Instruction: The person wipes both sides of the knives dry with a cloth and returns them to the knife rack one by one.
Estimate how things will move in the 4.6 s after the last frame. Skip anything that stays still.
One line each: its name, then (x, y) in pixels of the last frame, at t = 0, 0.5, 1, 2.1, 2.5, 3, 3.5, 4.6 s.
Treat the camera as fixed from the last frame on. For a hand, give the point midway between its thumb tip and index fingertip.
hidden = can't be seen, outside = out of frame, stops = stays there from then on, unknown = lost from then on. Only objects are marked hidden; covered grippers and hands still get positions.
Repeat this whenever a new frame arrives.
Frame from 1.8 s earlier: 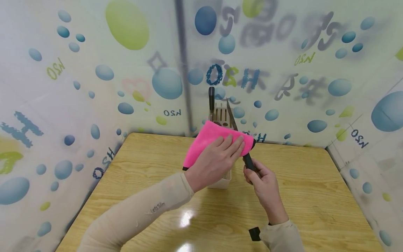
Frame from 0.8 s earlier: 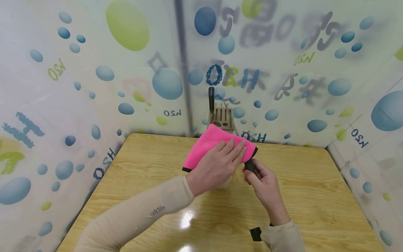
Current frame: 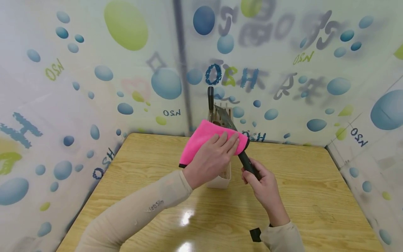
pink cloth with black trim: (208, 139) (209, 143) (210, 146) (197, 142) (193, 138) (186, 130) (180, 125) (190, 132)
cleaver with striped blade and black handle: (234, 137) (234, 137) (233, 138) (227, 146) stops
left hand: (231, 146) (234, 155) (234, 160) (220, 148) (212, 141) (203, 129) (197, 123) (210, 135)

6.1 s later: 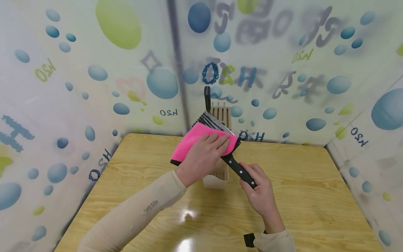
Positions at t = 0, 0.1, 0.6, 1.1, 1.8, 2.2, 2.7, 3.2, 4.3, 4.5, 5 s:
pink cloth with black trim: (199, 139) (198, 138) (189, 133) (183, 128) (176, 125) (181, 129) (188, 133) (199, 141) (206, 150) stops
left hand: (222, 147) (221, 146) (210, 138) (201, 130) (192, 125) (197, 129) (206, 137) (219, 147) (227, 166) (227, 168) (226, 165)

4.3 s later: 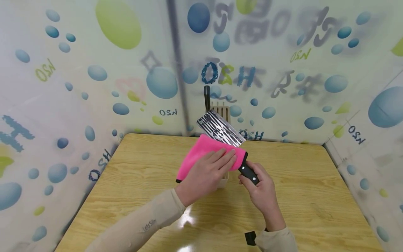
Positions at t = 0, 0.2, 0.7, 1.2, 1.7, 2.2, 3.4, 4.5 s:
pink cloth with black trim: (206, 149) (207, 150) (205, 149) (200, 145) (192, 139) (184, 133) (179, 127) (192, 132)
left hand: (227, 164) (227, 167) (226, 164) (218, 155) (209, 145) (202, 135) (198, 127) (211, 136)

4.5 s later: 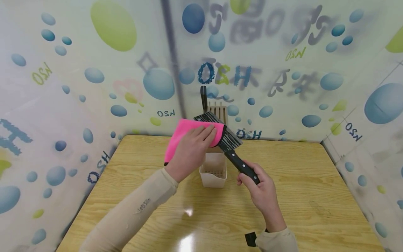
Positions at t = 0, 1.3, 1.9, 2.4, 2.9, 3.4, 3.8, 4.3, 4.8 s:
pink cloth with black trim: (189, 132) (206, 140) (211, 144) (210, 145) (207, 143) (204, 142) (208, 143) stops
left hand: (208, 136) (228, 149) (235, 158) (235, 159) (231, 157) (229, 156) (231, 156) (233, 158) (231, 160)
right hand: (237, 167) (242, 163) (240, 166) (241, 168) (240, 168) (240, 168) (242, 166) (246, 164) (248, 164)

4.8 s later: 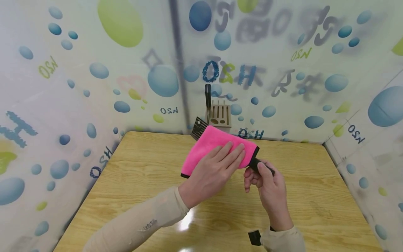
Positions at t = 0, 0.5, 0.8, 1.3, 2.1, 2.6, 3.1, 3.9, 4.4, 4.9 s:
pink cloth with black trim: (213, 142) (214, 144) (212, 144) (206, 143) (194, 134) (186, 128) (189, 129) (203, 134) (208, 136) (213, 140)
cleaver with striped blade and black handle: (230, 146) (231, 144) (232, 145) (233, 145) (233, 145) (234, 145) (235, 144) (231, 139) (231, 137) (231, 135)
left hand: (235, 158) (236, 164) (234, 162) (229, 158) (214, 144) (206, 133) (209, 134) (226, 143) (230, 147) (235, 156)
right hand: (251, 162) (254, 162) (256, 163) (260, 163) (262, 163) (264, 162) (264, 161) (256, 160) (253, 159) (250, 158)

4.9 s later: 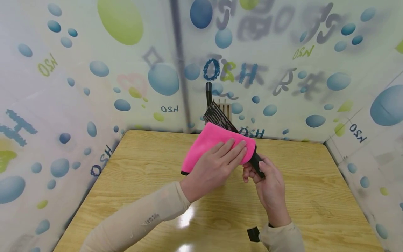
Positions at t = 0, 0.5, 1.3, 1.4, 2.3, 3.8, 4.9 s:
pink cloth with black trim: (213, 139) (213, 138) (206, 133) (204, 132) (211, 139) (190, 133) (198, 140)
cleaver with striped blade and black handle: (232, 134) (231, 134) (232, 139) (232, 140) (231, 143) (229, 144) (229, 149)
left hand: (236, 155) (237, 154) (230, 144) (229, 144) (237, 156) (214, 140) (227, 152)
right hand: (252, 157) (251, 158) (248, 161) (247, 161) (245, 164) stops

